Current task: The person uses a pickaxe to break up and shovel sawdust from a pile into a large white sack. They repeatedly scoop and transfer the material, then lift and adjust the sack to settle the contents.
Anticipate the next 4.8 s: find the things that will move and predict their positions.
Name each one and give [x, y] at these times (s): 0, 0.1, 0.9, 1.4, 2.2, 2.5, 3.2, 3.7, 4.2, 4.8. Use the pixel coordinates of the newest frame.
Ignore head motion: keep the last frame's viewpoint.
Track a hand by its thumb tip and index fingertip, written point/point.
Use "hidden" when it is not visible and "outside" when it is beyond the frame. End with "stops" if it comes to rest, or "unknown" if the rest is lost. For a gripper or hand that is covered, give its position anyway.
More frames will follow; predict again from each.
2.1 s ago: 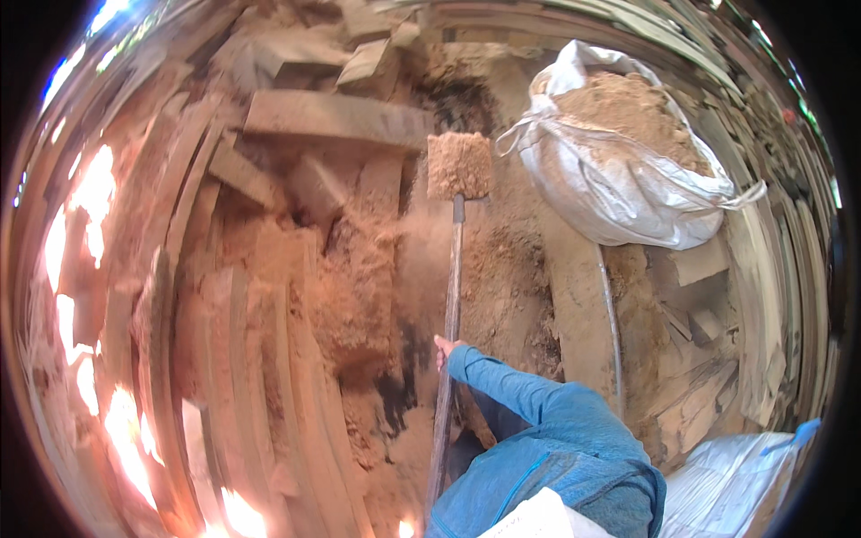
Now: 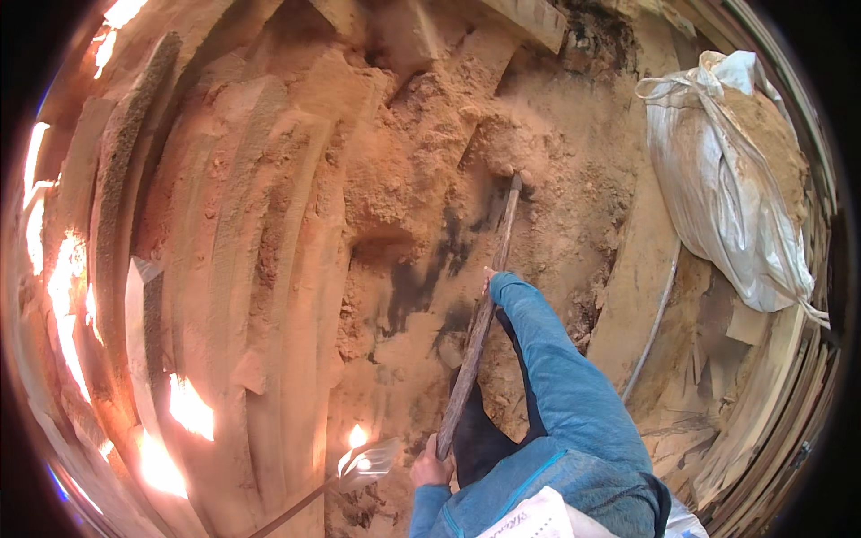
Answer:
dark-bladed shovel with wooden handle: [495, 276] [497, 274] [592, 187] [767, 193] [466, 307] [442, 310] [389, 159] [394, 114] [394, 138] [394, 138]
left hand: [442, 462]/[430, 444] [452, 452]/[440, 435] [434, 439]/[432, 419] [586, 324]/[621, 303] [340, 522]/[333, 519] outside [196, 101]/[185, 117] [242, 21]/[246, 25] [394, 167]/[398, 160] [463, 231]/[467, 224]
right hand: [478, 272]/[478, 286] [484, 266]/[485, 279] [590, 188]/[581, 213] [782, 182]/[774, 191] [433, 316]/[435, 325] [425, 284]/[423, 294] [595, 190]/[593, 194] [607, 276]/[605, 276] [601, 326]/[597, 326] [604, 388]/[600, 384]

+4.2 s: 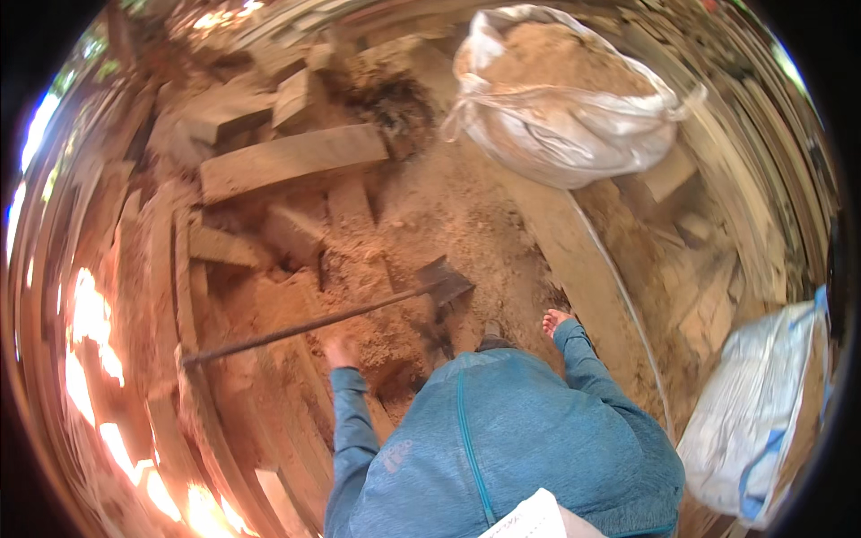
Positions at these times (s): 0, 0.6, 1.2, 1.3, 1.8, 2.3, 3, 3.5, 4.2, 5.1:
large white sawdust sack with white loops: [565, 97] [565, 97] [565, 97] [565, 97] [563, 98] [569, 89] [595, 80] [579, 85] [575, 87] [579, 79]
left hand: [354, 341]/[353, 336] [421, 339]/[421, 334] [438, 271]/[438, 269] [446, 243]/[446, 240] [492, 104]/[491, 119] [494, 89]/[492, 91] [554, 36]/[549, 41] [511, 40]/[495, 50] [471, 64]/[470, 71] [496, 13]/[495, 16]
right hand: [552, 310]/[550, 312] [602, 336]/[599, 336] [619, 158]/[605, 169] [623, 131]/[609, 148] [632, 115]/[625, 136] [644, 140]/[647, 151] [678, 126]/[677, 137] [674, 119]/[674, 130] [679, 129]/[678, 140] [680, 135]/[680, 145]

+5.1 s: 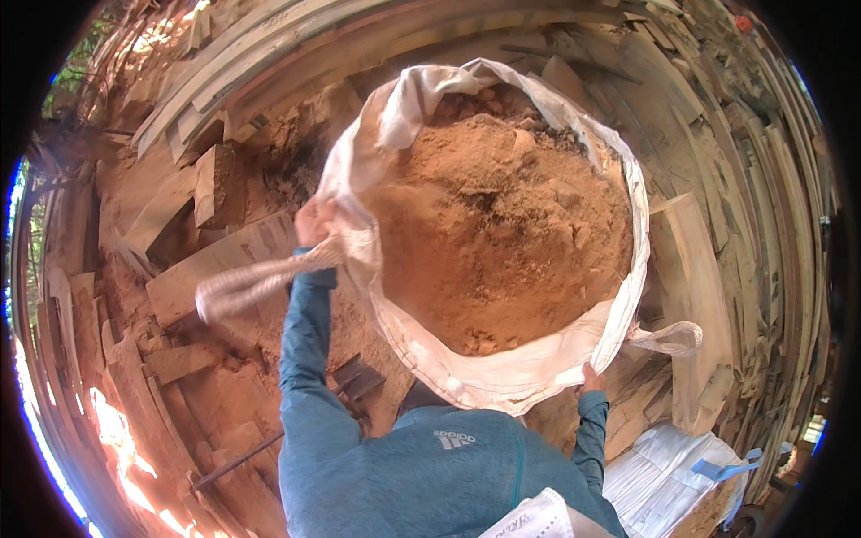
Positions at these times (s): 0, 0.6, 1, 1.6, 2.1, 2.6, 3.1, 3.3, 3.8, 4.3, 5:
large white sawdust sack with white loops: [487, 231] [480, 232] [507, 225] [523, 241] [517, 227] [534, 213] [572, 219] [575, 230] [560, 270] [549, 233] [569, 258]
left hand: [330, 202]/[334, 198] [280, 217]/[279, 205] [295, 226]/[301, 223] [364, 306]/[367, 312] [565, 343]/[567, 314] [558, 361]/[557, 339] [644, 245]/[626, 247] [641, 254]/[630, 258] [603, 308]/[601, 301] [581, 209]/[570, 211] [607, 255]/[602, 247]
right hand: [588, 361]/[582, 369] [584, 356]/[579, 360] [575, 370]/[560, 379] [560, 353]/[557, 360] [532, 335]/[536, 340] [606, 242]/[624, 255] [612, 297]/[621, 297] [622, 317]/[628, 320] [590, 376]/[594, 367] [593, 367]/[594, 359] [604, 381]/[604, 385]

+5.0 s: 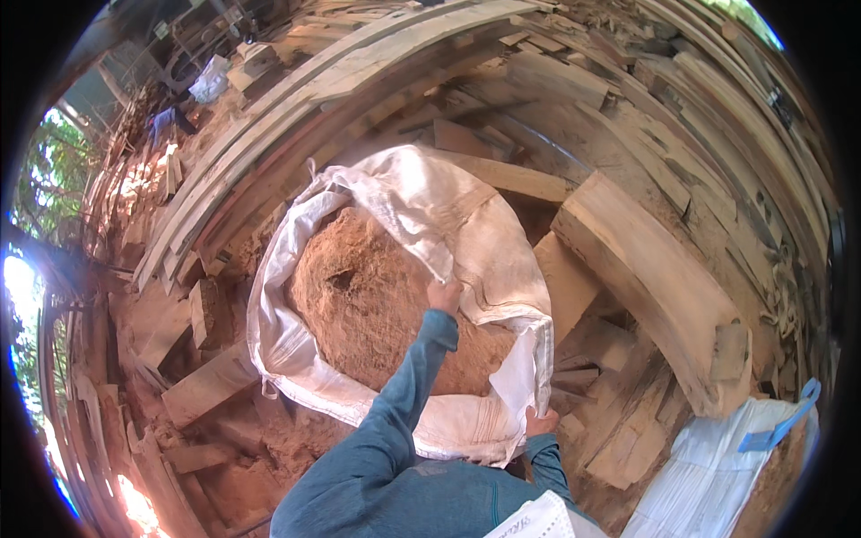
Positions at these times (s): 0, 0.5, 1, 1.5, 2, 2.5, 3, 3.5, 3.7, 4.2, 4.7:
large white sawdust sack with white loops: [401, 299] [421, 271] [417, 263] [416, 283] [386, 310] [374, 332] [317, 373] stops
left hand: [458, 281]/[457, 276] [505, 214]/[504, 205] [572, 186]/[543, 175] [446, 294]/[440, 281] [414, 426]/[404, 412] [383, 491]/[380, 487] [407, 532]/[406, 529] [429, 529]/[427, 526] [426, 526]/[424, 524] outside outside
right hand: [525, 407]/[532, 411] [523, 383]/[531, 393] [570, 334]/[571, 346] [569, 330]/[571, 335] [559, 326]/[578, 333] [561, 311]/[583, 298] [400, 339]/[399, 323] [345, 346]/[342, 337] [329, 364]/[327, 358] [348, 458]/[349, 455] [291, 503]/[290, 500]

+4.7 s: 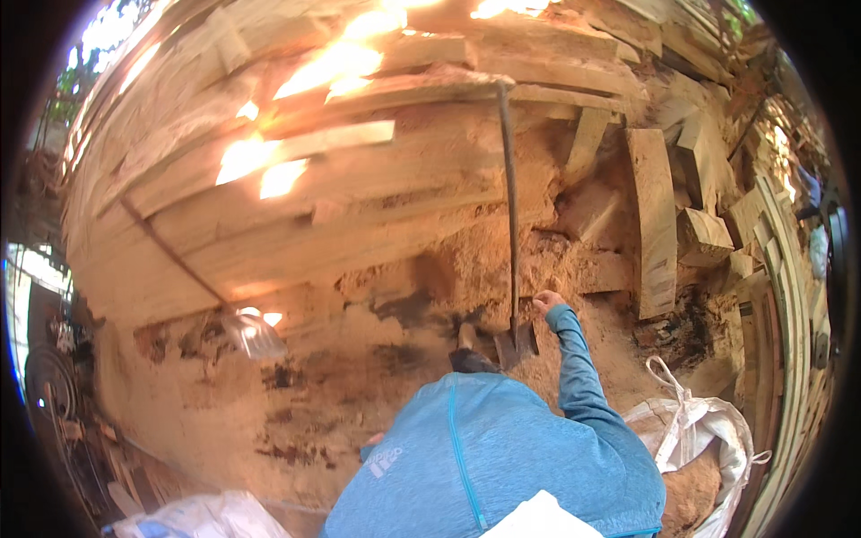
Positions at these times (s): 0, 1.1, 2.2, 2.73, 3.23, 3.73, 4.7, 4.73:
dark-bladed shovel with wooden handle: [514, 235] [541, 296] [536, 259] [488, 218] [511, 218] [529, 218] [558, 188] [551, 187]
left hand: [381, 424]/[384, 423] [373, 263]/[377, 263] [547, 262]/[536, 286] [427, 162]/[426, 190] [466, 146]/[467, 168] [509, 155]/[509, 170] [542, 126]/[535, 149] [533, 127]/[528, 150]
right hand: [536, 300]/[538, 298] [541, 252]/[541, 264] outside outside [716, 497]/[699, 502] [710, 487]/[688, 494] outside outside

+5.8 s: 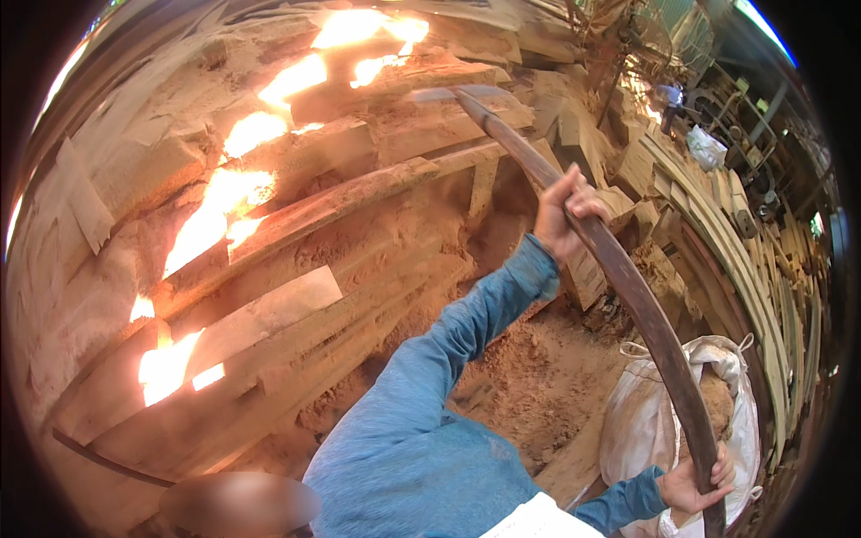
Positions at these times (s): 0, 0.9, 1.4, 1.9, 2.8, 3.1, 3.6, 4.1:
dark-bladed shovel with wooden handle: [568, 202] [533, 223] [541, 338] [406, 372] [379, 386] [363, 367] [454, 315] [447, 348]
left hand: [573, 168]/[566, 192] [555, 200]/[552, 229] [606, 425]/[593, 429] [475, 429]/[473, 433] [435, 409]/[433, 419] [381, 366]/[385, 380] [486, 328]/[485, 342] [500, 391]/[492, 397]

